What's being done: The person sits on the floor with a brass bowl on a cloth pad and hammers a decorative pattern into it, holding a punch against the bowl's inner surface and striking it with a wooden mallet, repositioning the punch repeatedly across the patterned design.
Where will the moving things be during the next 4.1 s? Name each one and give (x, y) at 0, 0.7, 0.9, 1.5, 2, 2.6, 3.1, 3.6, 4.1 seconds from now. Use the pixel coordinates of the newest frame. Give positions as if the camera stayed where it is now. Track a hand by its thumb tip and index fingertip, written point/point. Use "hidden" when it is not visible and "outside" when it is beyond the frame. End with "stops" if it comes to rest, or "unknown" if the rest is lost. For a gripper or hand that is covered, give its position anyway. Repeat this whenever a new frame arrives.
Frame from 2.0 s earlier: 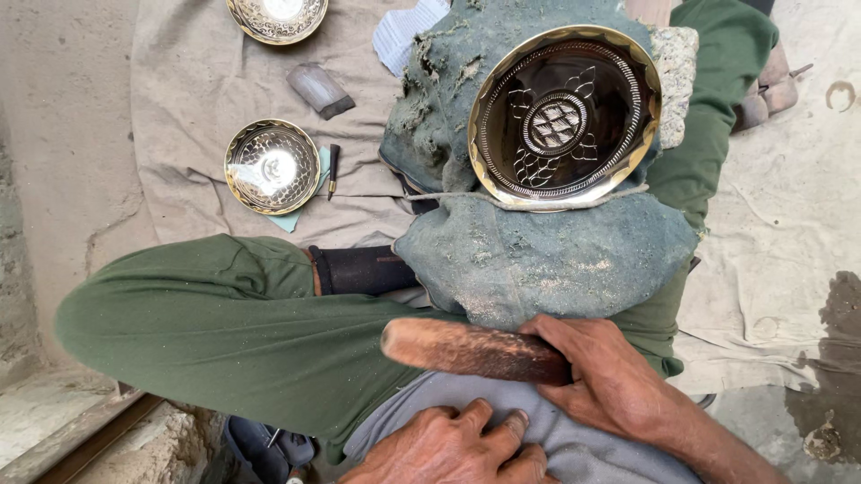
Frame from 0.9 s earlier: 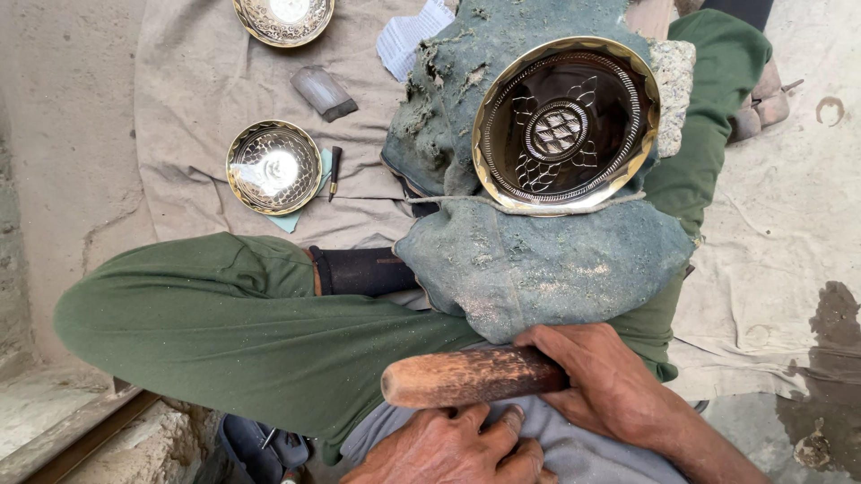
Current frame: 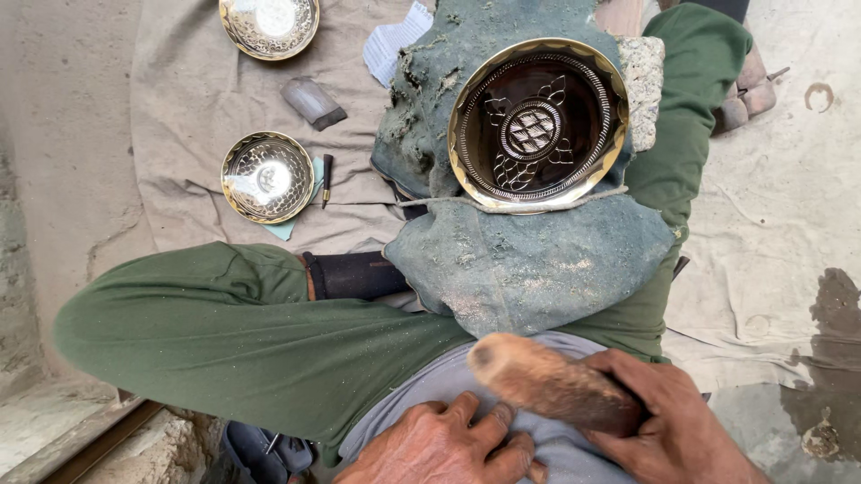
wooden mallet: (557, 386) (499, 324) (488, 338) (714, 277) (766, 281) (783, 243) (829, 214) outside (678, 73)
wood-handled punch: (534, 471) (532, 408) (531, 388) (528, 320) (571, 107) (588, 113) (569, 102) (583, 96) (528, 119)
left hand: (504, 470)/(519, 436) (497, 440)/(522, 420) (499, 436)/(518, 416) (514, 348)/(527, 311) (544, 143)/(571, 79) (549, 133)/(585, 80) (580, 136)/(574, 81) (581, 127)/(589, 67) (554, 134)/(529, 100)
right hand: (585, 430)/(581, 377) (528, 386)/(534, 352) (535, 385)/(532, 347) (652, 295)/(675, 279) (683, 289)/(710, 261) (708, 254)/(748, 236) (722, 274)/(758, 241) (783, 234)/(798, 183) (814, 111)/(783, 34)

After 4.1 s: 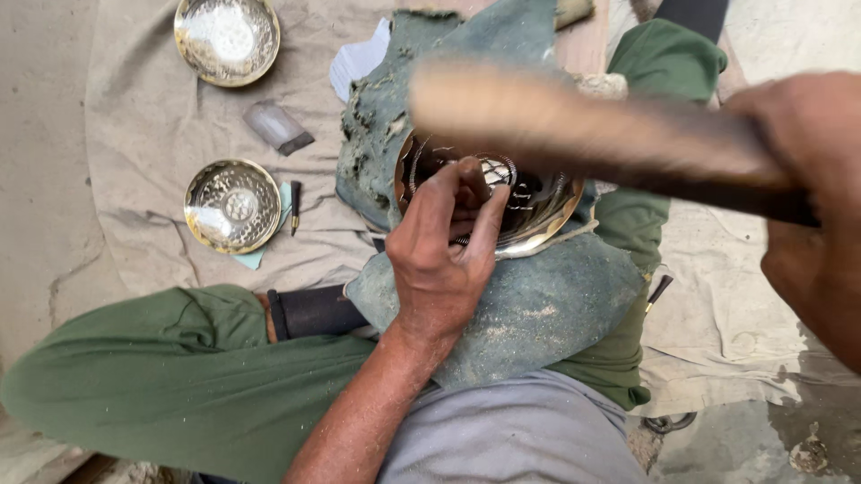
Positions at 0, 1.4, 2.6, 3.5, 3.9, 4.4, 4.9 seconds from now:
wooden mallet: (619, 138) (767, 218) (645, 182) (662, 172) (785, 230) (651, 292) (774, 200)
wood-handled punch: (470, 181) (566, 192) (483, 196) (513, 183) (558, 206) (562, 252) (502, 178)
left hand: (497, 196)/(468, 163) (542, 223)/(562, 177) (497, 205)/(480, 160) (512, 213)/(497, 162) (529, 227)/(557, 187) (529, 237)/(568, 237) (500, 215)/(491, 157)
right hand: (753, 185)/(718, 109) (720, 264)/(747, 272) (750, 228)/(749, 199) (749, 206)/(746, 175) (694, 276)/(718, 266) (646, 310)/(661, 308) (687, 289)/(708, 275)

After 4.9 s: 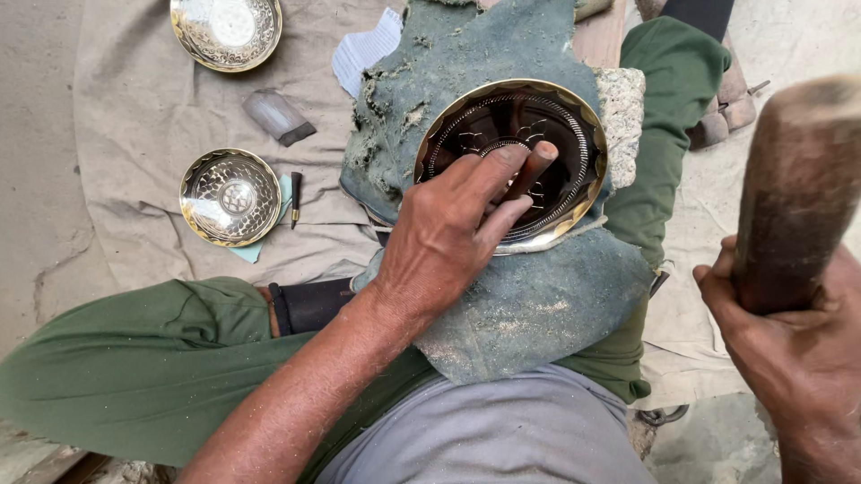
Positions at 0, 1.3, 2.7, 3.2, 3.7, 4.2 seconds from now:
wooden mallet: (794, 195) (644, 151) (654, 179) (687, 229) (663, 232) (653, 290)
wood-handled punch: (531, 169) (508, 177) (513, 177) (561, 193) (555, 196) (569, 227)
left hand: (527, 207)/(523, 148) (516, 206)/(500, 166) (514, 206)/(507, 151) (531, 222)/(548, 183) (528, 212)/(567, 178) (564, 236)/(562, 216)
right hand: (703, 283)/(726, 269) (748, 197)/(750, 165) (746, 232)/(738, 210) (681, 282)/(708, 265) (686, 298)/(697, 284) (614, 355)/(643, 335)

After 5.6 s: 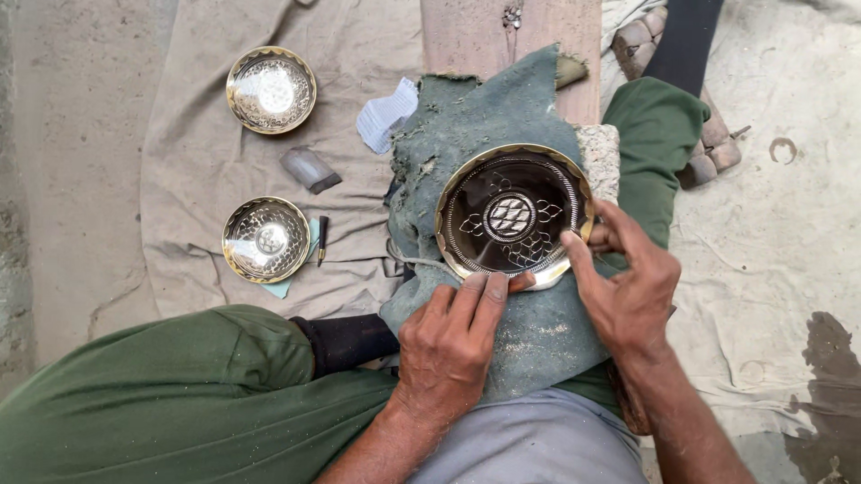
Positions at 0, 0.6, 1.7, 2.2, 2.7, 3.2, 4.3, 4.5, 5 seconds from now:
wooden mallet: (631, 401) (631, 401) (777, 279) (794, 217) (789, 190) (727, 199) (760, 177) (756, 193) (789, 236)
wood-handled punch: (519, 282) (516, 276) (570, 193) (610, 183) (599, 173) (557, 190) (581, 191) (589, 200) (605, 227)
large dark patterned brass bowl: (514, 216) (515, 215) (532, 204) stops
left hand: (485, 317)/(495, 270) (485, 299)/(491, 264) (568, 222)/(562, 177) (589, 212)/(618, 157) (591, 199)/(605, 150) (561, 220)/(552, 172) (574, 225)/(575, 176) (575, 235)/(589, 186) (578, 254)/(612, 212)
right hand: (567, 229)/(594, 192) (579, 231)/(596, 201) (699, 350)/(734, 283) (769, 307)/(794, 282) (811, 299)/(836, 275) (725, 284)/(746, 245) (756, 275)/(760, 252) (746, 278)/(751, 255) (718, 315)/(732, 310)

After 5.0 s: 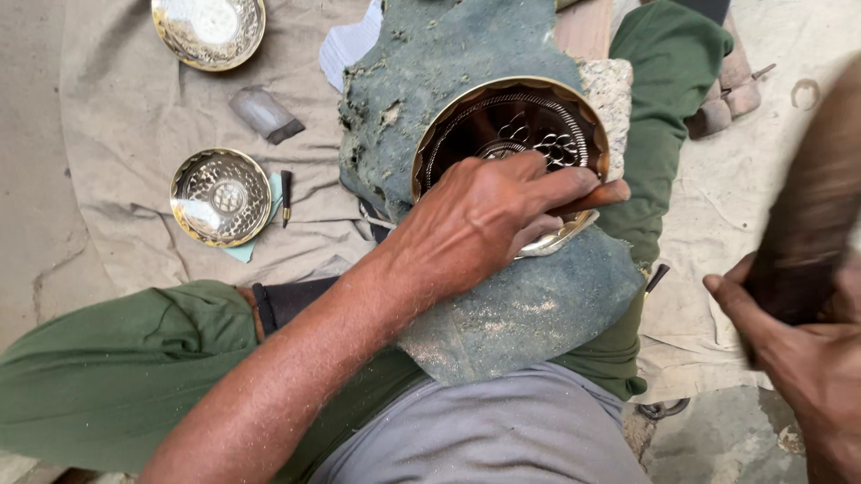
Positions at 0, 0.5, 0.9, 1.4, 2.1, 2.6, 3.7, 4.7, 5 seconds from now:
wooden mallet: (807, 208) (678, 280) (748, 310) (772, 158) (655, 153) (646, 111) (769, 81) (700, 271) (780, 325)
wood-handled punch: (595, 196) (587, 233) (562, 161) (506, 150) (512, 152) (480, 160) (477, 191) (621, 209) (613, 195)
left hand: (561, 227)/(605, 179) (562, 240)/(582, 222) (542, 211)/(574, 157) (507, 182)/(510, 127) (503, 184)/(505, 131) (490, 191)/(474, 144) (510, 213)/(478, 164) (584, 207)/(617, 192) (578, 192)/(634, 181)
right hand: (708, 288)/(723, 282) (663, 318)/(703, 293) (648, 321)/(684, 304) (675, 269)/(721, 194) (749, 196)/(692, 179) (705, 164)/(713, 98) (715, 177)/(740, 132) (661, 319)/(695, 309) (678, 313)/(711, 298)

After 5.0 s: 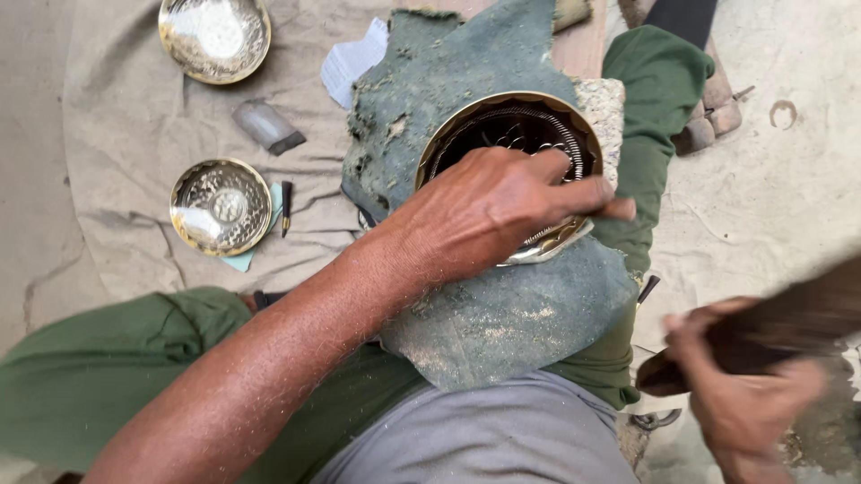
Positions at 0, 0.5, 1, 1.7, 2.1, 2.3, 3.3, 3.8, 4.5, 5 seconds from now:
wooden mallet: (760, 329) (686, 172) (630, 131) (788, 264) (727, 262) (770, 301) (781, 323) (797, 114) (727, 94) (743, 129)
wood-handled punch: (605, 207) (543, 175) (488, 183) (581, 169) (607, 212) (611, 237) (586, 203) (523, 174) (519, 183) (560, 173)
left hand: (573, 204)/(624, 195) (539, 199)/(535, 145) (514, 197)/(490, 176) (555, 208)/(575, 150) (567, 214)/(611, 197) (576, 227)/(593, 220) (539, 202)/(604, 184) (518, 212)/(503, 162) (522, 211)/(508, 168) (545, 208)/(548, 152)
right hand: (666, 319)/(697, 305) (736, 221)/(744, 165) (695, 170)/(690, 82) (701, 250)/(730, 233) (696, 310)/(719, 310) (662, 323)/(682, 326) (723, 294)/(754, 275) (701, 230)/(717, 156) (681, 176)/(701, 114) (709, 228)/(727, 192)

